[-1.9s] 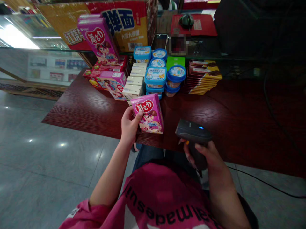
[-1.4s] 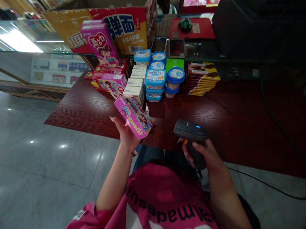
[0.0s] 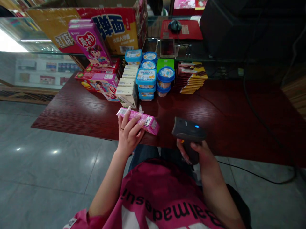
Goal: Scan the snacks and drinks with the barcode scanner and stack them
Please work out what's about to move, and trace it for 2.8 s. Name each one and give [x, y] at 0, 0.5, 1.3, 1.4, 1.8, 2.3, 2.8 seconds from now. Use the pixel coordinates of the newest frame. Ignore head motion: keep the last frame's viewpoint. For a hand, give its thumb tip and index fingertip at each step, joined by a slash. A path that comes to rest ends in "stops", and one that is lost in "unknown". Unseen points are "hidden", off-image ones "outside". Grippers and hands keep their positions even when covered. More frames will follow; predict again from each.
black barcode scanner: [189, 134] [188, 134] [185, 136] [184, 137] [184, 137] [183, 137] [183, 134]
pink biscuit box: [139, 121] [138, 122] [136, 123] [137, 123] [137, 122] [98, 108] [106, 102]
right hand: [187, 143]/[177, 141] [186, 144]/[176, 143] [184, 147]/[175, 144] [183, 147]/[175, 145] [183, 147]/[174, 146] [181, 145]/[175, 145] [179, 142]/[174, 141]

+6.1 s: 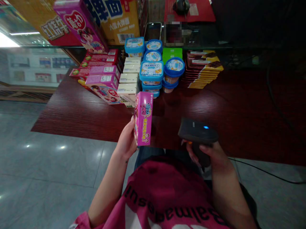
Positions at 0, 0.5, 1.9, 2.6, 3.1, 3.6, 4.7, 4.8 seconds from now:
black barcode scanner: [198, 136] [197, 136] [196, 136] [194, 136] [195, 137] [195, 137] [194, 130] [194, 130]
pink biscuit box: [144, 118] [135, 115] [136, 112] [137, 111] [100, 115] [104, 98] stops
left hand: [136, 116]/[141, 118] [144, 119]/[146, 112] [150, 121]/[133, 109] [153, 121]/[133, 112] [121, 121]/[94, 118] [123, 107]/[99, 102] [96, 35]/[58, 16] [98, 35]/[59, 17]
right hand: [196, 146]/[183, 141] [196, 146]/[184, 143] [193, 147]/[184, 144] [191, 147]/[183, 145] [191, 145]/[184, 142] [190, 143]/[184, 142] unknown

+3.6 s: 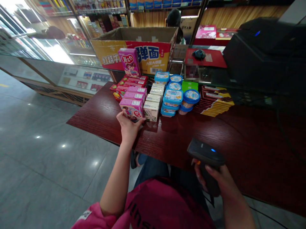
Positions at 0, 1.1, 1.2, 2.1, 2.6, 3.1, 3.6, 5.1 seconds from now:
left hand: [142, 119]/[126, 111] [138, 67]/[118, 55] [139, 67]/[118, 55] [153, 123]/[144, 102] [162, 131]/[159, 123] [166, 144]/[155, 117] [163, 125]/[173, 123] [137, 136]/[129, 125]

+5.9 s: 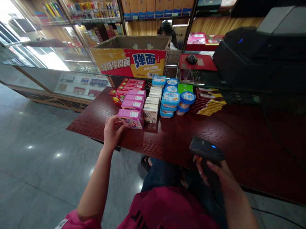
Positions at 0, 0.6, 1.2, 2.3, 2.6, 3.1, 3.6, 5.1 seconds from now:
black barcode scanner: [207, 153] [206, 153] [205, 151] [210, 157] [232, 157] [215, 154] [213, 154] [218, 157]
left hand: [125, 125]/[120, 116] [111, 108]/[110, 105] [118, 99]/[111, 95] [130, 147]/[121, 137] [164, 142]/[155, 131] [167, 140]/[167, 132] [167, 140]/[166, 133] [121, 122]/[114, 111]
right hand: [203, 160]/[196, 159] [201, 158]/[195, 158] [201, 156]/[193, 155] [206, 163]/[197, 160] [227, 164]/[213, 159] [208, 162]/[205, 164] [207, 162]/[205, 166] [210, 159]/[205, 159]

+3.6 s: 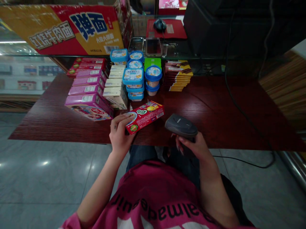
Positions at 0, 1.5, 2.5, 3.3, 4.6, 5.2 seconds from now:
black barcode scanner: [181, 128] [185, 130] [182, 129] [181, 130] [188, 131] [184, 127]
left hand: [137, 125]/[132, 118] [80, 116]/[68, 104] unknown
right hand: [175, 137]/[175, 141] [177, 135]/[175, 134] [174, 132]/[174, 134] [173, 134]/[174, 134] [183, 138]/[177, 135] [177, 134]/[176, 137]

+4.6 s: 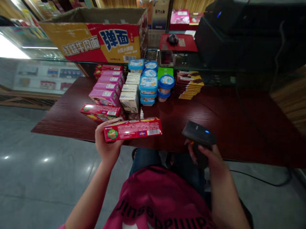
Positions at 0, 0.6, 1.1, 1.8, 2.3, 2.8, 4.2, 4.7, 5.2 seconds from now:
black barcode scanner: [199, 138] [194, 134] [196, 134] [203, 134] [198, 134] [196, 134] [193, 133] [194, 133] [196, 135]
left hand: [126, 131]/[112, 123] [152, 122]/[144, 113] [153, 122]/[145, 115] [116, 137]/[106, 126] [96, 129]/[89, 123] [93, 126]/[85, 116] unknown
right hand: [194, 144]/[188, 142] [188, 140]/[186, 144] [188, 140]/[187, 142] [196, 139]/[191, 137] [190, 137]/[188, 137] [188, 137]/[186, 136] [186, 134]/[184, 137] [186, 136]/[185, 138] [187, 138]/[186, 138]

